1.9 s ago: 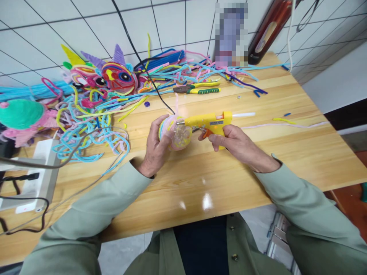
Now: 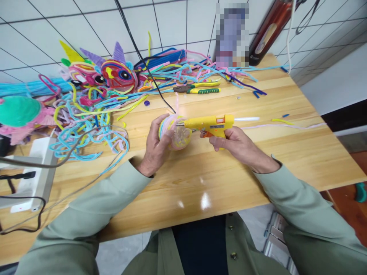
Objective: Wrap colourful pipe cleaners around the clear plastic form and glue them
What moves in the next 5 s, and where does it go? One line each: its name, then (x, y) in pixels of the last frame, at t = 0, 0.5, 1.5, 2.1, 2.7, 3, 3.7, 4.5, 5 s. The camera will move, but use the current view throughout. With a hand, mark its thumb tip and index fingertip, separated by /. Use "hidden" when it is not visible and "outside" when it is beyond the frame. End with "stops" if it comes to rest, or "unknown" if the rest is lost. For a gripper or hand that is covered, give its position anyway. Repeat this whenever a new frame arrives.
yellow hot glue gun: (213, 125) (212, 124) (213, 123) (214, 123) (213, 121) (265, 96) (272, 93) (259, 102) (259, 102)
left hand: (172, 130)/(169, 117) (171, 130)/(168, 117) (172, 130)/(169, 117) (171, 130)/(169, 117) (171, 130)/(167, 117) (171, 129)/(168, 117) (177, 135)/(174, 119) stops
right hand: (205, 141)/(208, 144) (204, 139)/(203, 141) (206, 137)/(205, 141) (206, 139)/(211, 146) (206, 137)/(214, 146) (249, 107)/(248, 108) (265, 93)/(271, 90) (190, 133)/(182, 128) (187, 135)/(182, 129)

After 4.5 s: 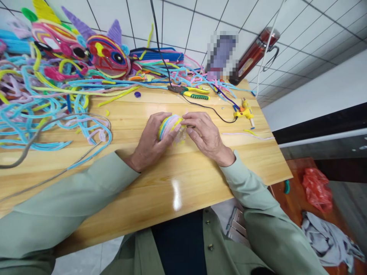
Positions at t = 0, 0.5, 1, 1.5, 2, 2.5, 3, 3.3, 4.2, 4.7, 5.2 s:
left hand: (177, 132)/(173, 117) (176, 132)/(173, 117) (180, 137)/(177, 120) (179, 137)/(176, 121) (180, 137)/(178, 121) (181, 137)/(179, 122) (177, 134)/(174, 120) (178, 133)/(173, 118) (175, 132)/(172, 116) (176, 130)/(170, 117) (176, 127)/(169, 118)
right hand: (187, 130)/(178, 125) (183, 132)/(178, 126) (183, 128)/(184, 131) (188, 128)/(182, 131) (184, 129)/(184, 132) (183, 129)/(184, 132) (185, 134)/(180, 128) (179, 141)/(178, 126) (172, 143)/(173, 124) (171, 145)/(175, 123) (171, 144)/(177, 125)

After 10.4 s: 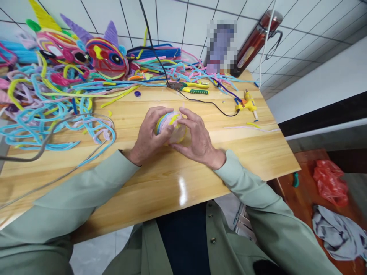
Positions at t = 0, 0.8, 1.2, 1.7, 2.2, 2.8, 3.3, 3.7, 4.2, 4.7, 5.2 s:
left hand: (174, 126)/(172, 114) (174, 129)/(169, 116) (175, 129)/(170, 117) (172, 127)/(170, 117) (175, 125)/(168, 116) (172, 128)/(171, 116) (173, 125)/(169, 116) (175, 125)/(176, 116) (176, 128)/(170, 123) stops
right hand: (169, 145)/(173, 121) (171, 147)/(174, 125) (171, 146)/(173, 124) (171, 146)/(174, 123) (170, 146)/(173, 124) (172, 146)/(175, 120) (172, 146)/(174, 119) (176, 143)/(177, 119) (176, 148)/(176, 123) stops

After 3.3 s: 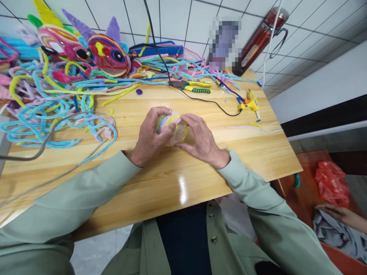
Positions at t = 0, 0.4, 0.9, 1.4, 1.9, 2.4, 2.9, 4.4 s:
clear plastic form wrapped in colourful pipe cleaners: (171, 128) (175, 128) (173, 132) (173, 132) (174, 132) stops
left hand: (175, 123)/(171, 115) (177, 124)/(178, 115) (178, 127)/(172, 122) (180, 128)/(172, 122) (180, 130)/(174, 124) (170, 129)/(174, 124) (179, 135)/(176, 122) (178, 134)/(178, 123)
right hand: (174, 146)/(176, 118) (178, 143)/(179, 118) (178, 147)/(179, 122) (179, 148)/(178, 125) (179, 149)/(178, 126) (178, 147)/(178, 126) (178, 148)/(179, 125) (179, 151)/(183, 125)

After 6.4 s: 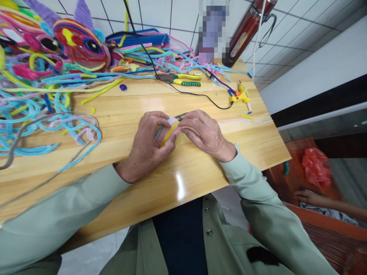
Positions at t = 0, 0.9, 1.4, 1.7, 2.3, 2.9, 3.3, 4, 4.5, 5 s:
left hand: (176, 134)/(169, 128) (176, 135)/(170, 128) (175, 135)/(170, 128) (176, 135)/(170, 129) (167, 128)/(166, 116) (169, 130)/(166, 119) (170, 129)/(166, 119) (172, 131)/(167, 116) (174, 129)/(169, 116) (173, 131)/(170, 118)
right hand: (183, 131)/(176, 128) (181, 132)/(178, 132) (184, 131)/(181, 132) (183, 130)/(182, 132) (173, 146)/(169, 122) (174, 144)/(172, 124) (175, 143)/(171, 126) (173, 142)/(171, 126) (172, 143)/(170, 126) (209, 116)/(199, 127)

